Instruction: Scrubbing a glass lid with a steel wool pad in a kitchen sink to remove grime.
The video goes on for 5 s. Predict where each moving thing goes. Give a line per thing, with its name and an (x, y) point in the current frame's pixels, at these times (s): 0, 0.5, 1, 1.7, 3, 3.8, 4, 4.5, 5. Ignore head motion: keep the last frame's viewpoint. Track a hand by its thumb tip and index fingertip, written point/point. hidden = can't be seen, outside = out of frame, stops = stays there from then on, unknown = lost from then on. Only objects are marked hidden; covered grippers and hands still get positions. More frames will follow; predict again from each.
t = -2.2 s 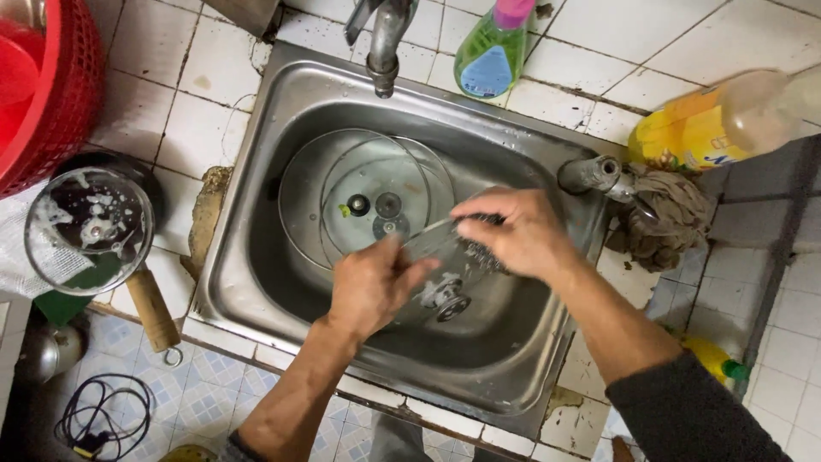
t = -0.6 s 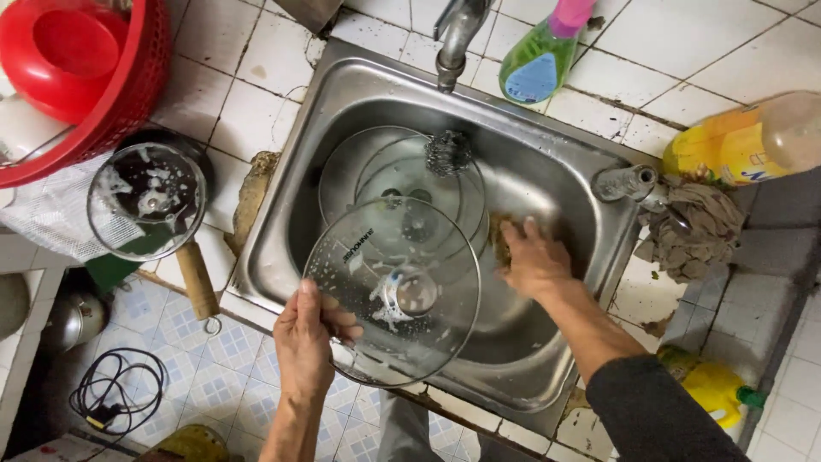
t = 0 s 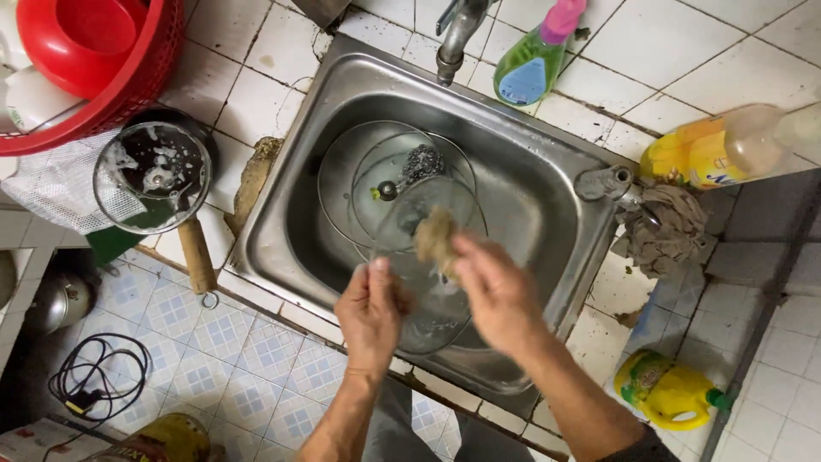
glass lid with metal knob: (426, 266) (441, 254) (455, 262) (461, 259) (468, 257) (471, 264) (470, 259) (468, 266) (468, 257)
small brown dishcloth: (436, 239) (436, 265) (442, 241) (484, 248) (445, 265) (445, 293) (471, 273) (484, 253) (453, 249)
left hand: (380, 262)/(397, 288) (416, 260)/(415, 286) (442, 286)/(418, 295) (452, 308)/(431, 311) (455, 306)/(450, 275) (449, 319)/(448, 305) (454, 325)/(448, 315) (463, 334)/(461, 314) (470, 321)/(475, 290)
right hand: (475, 266)/(466, 247) (441, 278)/(443, 266) (448, 247)/(448, 237) (474, 244)/(492, 228) (447, 264)/(440, 258) (459, 305)/(447, 290) (467, 286)/(461, 269) (480, 256)/(488, 237) (456, 258)/(452, 255)

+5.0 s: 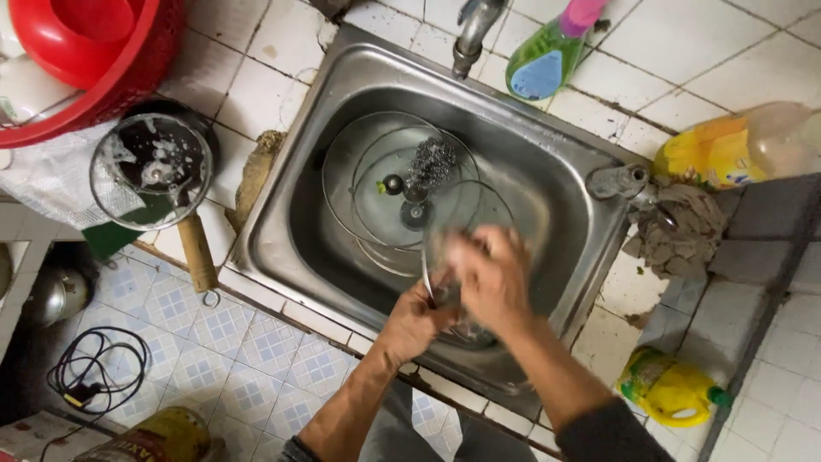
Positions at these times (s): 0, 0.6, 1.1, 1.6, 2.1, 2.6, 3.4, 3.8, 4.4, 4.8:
glass lid with metal knob: (470, 257) (495, 259) (502, 263) (492, 269) (560, 263) (549, 296) (540, 303) stops
small brown dishcloth: (454, 248) (499, 216) (547, 255) (545, 231) (649, 272) (662, 311) (562, 309) (546, 316) (590, 324) (595, 332)
left hand: (471, 322)/(477, 291) (492, 340)/(499, 295) (536, 303)/(526, 315) (508, 317)/(508, 322) (506, 307)/(451, 265) (477, 277)/(474, 271) (493, 289)/(473, 259) (499, 290)/(478, 256) (496, 288)/(475, 253) (492, 287)/(471, 252)
right hand: (456, 256)/(453, 254) (506, 231)/(497, 215) (530, 255)/(527, 244) (523, 228)/(522, 217) (635, 291)/(632, 236) (634, 313)/(656, 273) (572, 341)/(573, 322) (554, 338)/(554, 352) (580, 336)/(584, 318) (586, 356)/(584, 343)

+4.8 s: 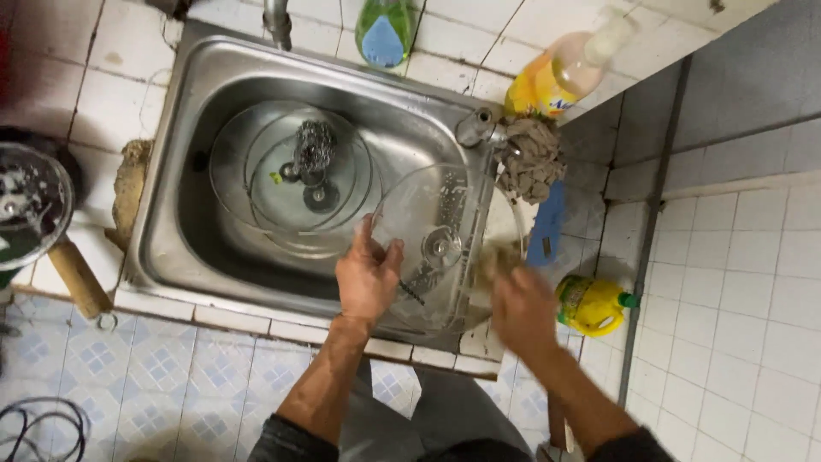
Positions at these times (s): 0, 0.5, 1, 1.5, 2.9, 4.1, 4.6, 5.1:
glass lid with metal knob: (446, 249) (443, 247) (448, 244) (448, 247) (446, 258) (433, 259) (425, 269) (391, 235)
small brown dishcloth: (495, 263) (490, 237) (487, 273) (431, 300) (462, 177) (393, 200) (485, 199) (478, 217)
left hand: (398, 245)/(373, 218) (398, 246)/(375, 220) (399, 243)/(379, 219) (394, 247)/(376, 228) (394, 264)/(382, 273) (393, 231)/(401, 241) (351, 240)/(360, 249) (292, 232)/(316, 232)
right hand: (492, 286)/(489, 275) (495, 254)/(483, 237) (494, 284)/(479, 277) (441, 319)/(424, 308) (437, 194)/(450, 149) (398, 223)/(379, 195) (469, 210)/(488, 179) (445, 228)/(466, 212)

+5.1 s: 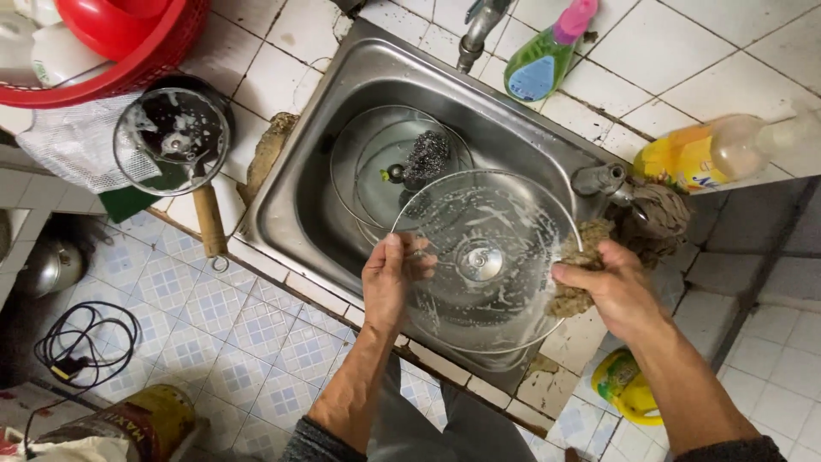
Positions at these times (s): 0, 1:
glass lid with metal knob: (484, 262) (466, 259)
small brown dishcloth: (577, 269) (540, 328)
left hand: (392, 232)/(412, 237) (389, 273)/(404, 234)
right hand: (540, 271)/(564, 261) (540, 323)/(534, 306)

